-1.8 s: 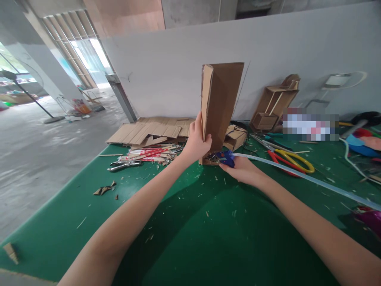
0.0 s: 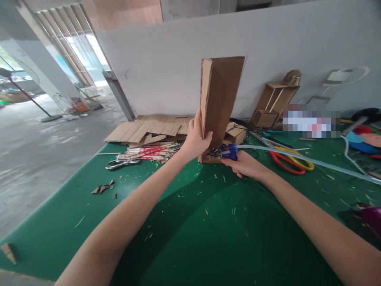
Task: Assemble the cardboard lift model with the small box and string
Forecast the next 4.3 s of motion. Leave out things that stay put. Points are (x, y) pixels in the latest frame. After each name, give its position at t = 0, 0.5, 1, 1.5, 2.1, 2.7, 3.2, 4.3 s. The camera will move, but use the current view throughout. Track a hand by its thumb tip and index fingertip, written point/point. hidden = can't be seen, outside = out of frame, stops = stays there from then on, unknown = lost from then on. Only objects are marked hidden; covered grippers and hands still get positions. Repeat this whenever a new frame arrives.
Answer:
blue hot glue gun: (230, 153) (241, 160) (242, 160) (243, 161) (243, 160) (255, 165) (258, 176) (259, 175)
right hand: (221, 159)/(228, 166) (234, 165)/(242, 173) (234, 164)/(246, 175) (234, 165)/(246, 175) (235, 165)/(249, 176) (255, 170)/(253, 166) (264, 177)/(255, 163) (206, 122)/(204, 123)

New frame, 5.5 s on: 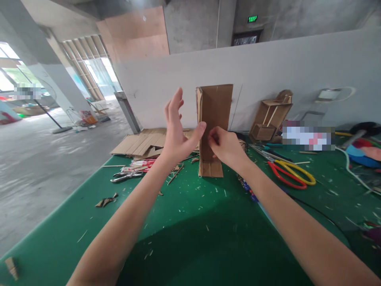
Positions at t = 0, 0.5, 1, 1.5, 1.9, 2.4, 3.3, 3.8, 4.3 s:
left hand: (206, 125)/(187, 89) (216, 83)/(220, 78) (211, 93)/(210, 95) (206, 95)/(210, 94) (206, 95)/(209, 97) (205, 98)/(207, 97) (208, 96)/(208, 98) (209, 95)/(207, 97) (206, 97)/(207, 97)
right hand: (209, 138)/(207, 139) (208, 138)/(207, 139) (209, 138)/(207, 138) (211, 142)/(207, 132) (227, 140)/(229, 133) (221, 146)/(219, 150) (217, 147)/(222, 152) (219, 151)/(220, 149) (285, 195)/(270, 190)

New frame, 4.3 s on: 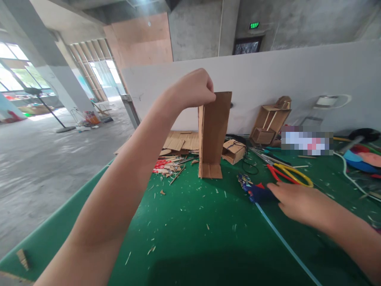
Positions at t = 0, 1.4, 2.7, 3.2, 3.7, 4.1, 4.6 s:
blue hot glue gun: (257, 193) (292, 171) stops
left hand: (209, 103)/(210, 103) (205, 101)/(208, 103) (216, 88)/(213, 96) (211, 110)/(218, 98) (210, 112)/(224, 95) (211, 112)/(221, 92) (212, 101)/(212, 79)
right hand: (283, 197)/(269, 192) (300, 176)/(301, 180) (207, 147)/(203, 149) stops

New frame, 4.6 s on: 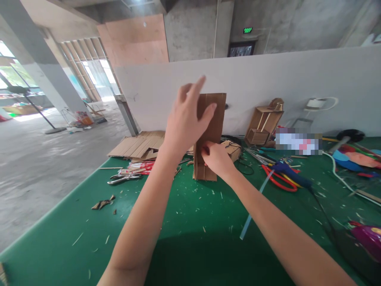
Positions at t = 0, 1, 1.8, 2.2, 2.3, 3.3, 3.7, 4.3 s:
small cardboard box with black string: (232, 151) (232, 151) (232, 151) (232, 151) (232, 151) (249, 148) stops
flat square cardboard piece: hidden hidden hidden hidden hidden (225, 154) (222, 156) (226, 142)
left hand: (207, 101)/(206, 79) (197, 132)/(189, 101) (202, 102)/(206, 99) (203, 102)/(205, 98) (203, 103)/(204, 97) (191, 107)/(203, 95) (190, 108)/(202, 96) (192, 107)/(205, 93)
right hand: (203, 149)/(200, 151) (201, 150)/(199, 155) (201, 151)/(199, 155) (201, 151)/(200, 154) (202, 150)/(202, 150) (234, 152)/(238, 140) (219, 162)/(223, 158) (228, 143)/(228, 144)

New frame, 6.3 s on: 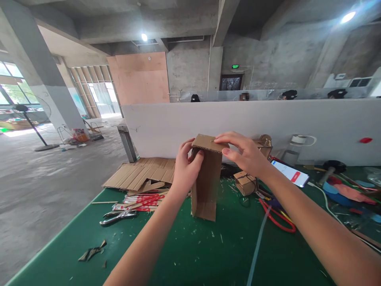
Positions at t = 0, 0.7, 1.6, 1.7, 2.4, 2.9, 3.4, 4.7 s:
tall cardboard lift frame: (207, 178) (206, 178) (207, 178) (208, 178) (207, 176) (208, 176) (210, 174) (209, 168)
flat square cardboard piece: (209, 143) (209, 144) (210, 142) (219, 140) (228, 243) stops
left hand: (202, 151)/(203, 142) (199, 152)/(196, 141) (200, 151)/(201, 138) (200, 151)/(202, 139) (199, 151)/(205, 152) (200, 152)/(205, 152) (201, 154)/(204, 142) (200, 154)/(209, 143)
right hand: (221, 150)/(215, 145) (220, 150)/(214, 145) (224, 147)/(217, 144) (234, 144)/(226, 141) (228, 243)/(219, 230) (199, 206)/(196, 205) (201, 205)/(198, 190) (239, 184)/(243, 170)

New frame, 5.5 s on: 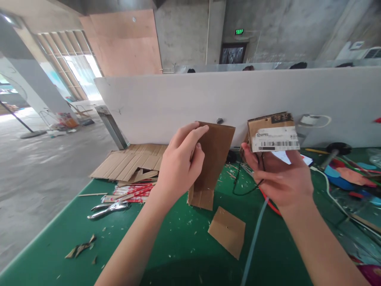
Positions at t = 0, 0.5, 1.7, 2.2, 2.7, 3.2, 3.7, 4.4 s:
tall cardboard lift frame: (210, 164) (212, 173) (226, 173) (228, 174) (207, 174) (204, 167) (205, 167) (212, 160)
small cardboard box with black string: (273, 133) (282, 127) (313, 117) (314, 120) (260, 135) (233, 175) (231, 178) (231, 178)
left hand: (197, 144)/(210, 128) (200, 148)/(214, 131) (214, 159)/(234, 141) (216, 159)/(235, 140) (191, 145)/(205, 130) (190, 142)/(199, 129) (197, 145)/(204, 129) (206, 150)/(216, 136)
right hand: (282, 143)/(251, 136) (315, 135)/(281, 121) outside/(331, 118) outside/(335, 113) (261, 147)/(276, 130) (230, 178)/(236, 166) (209, 187)/(209, 189) (195, 190)/(194, 193)

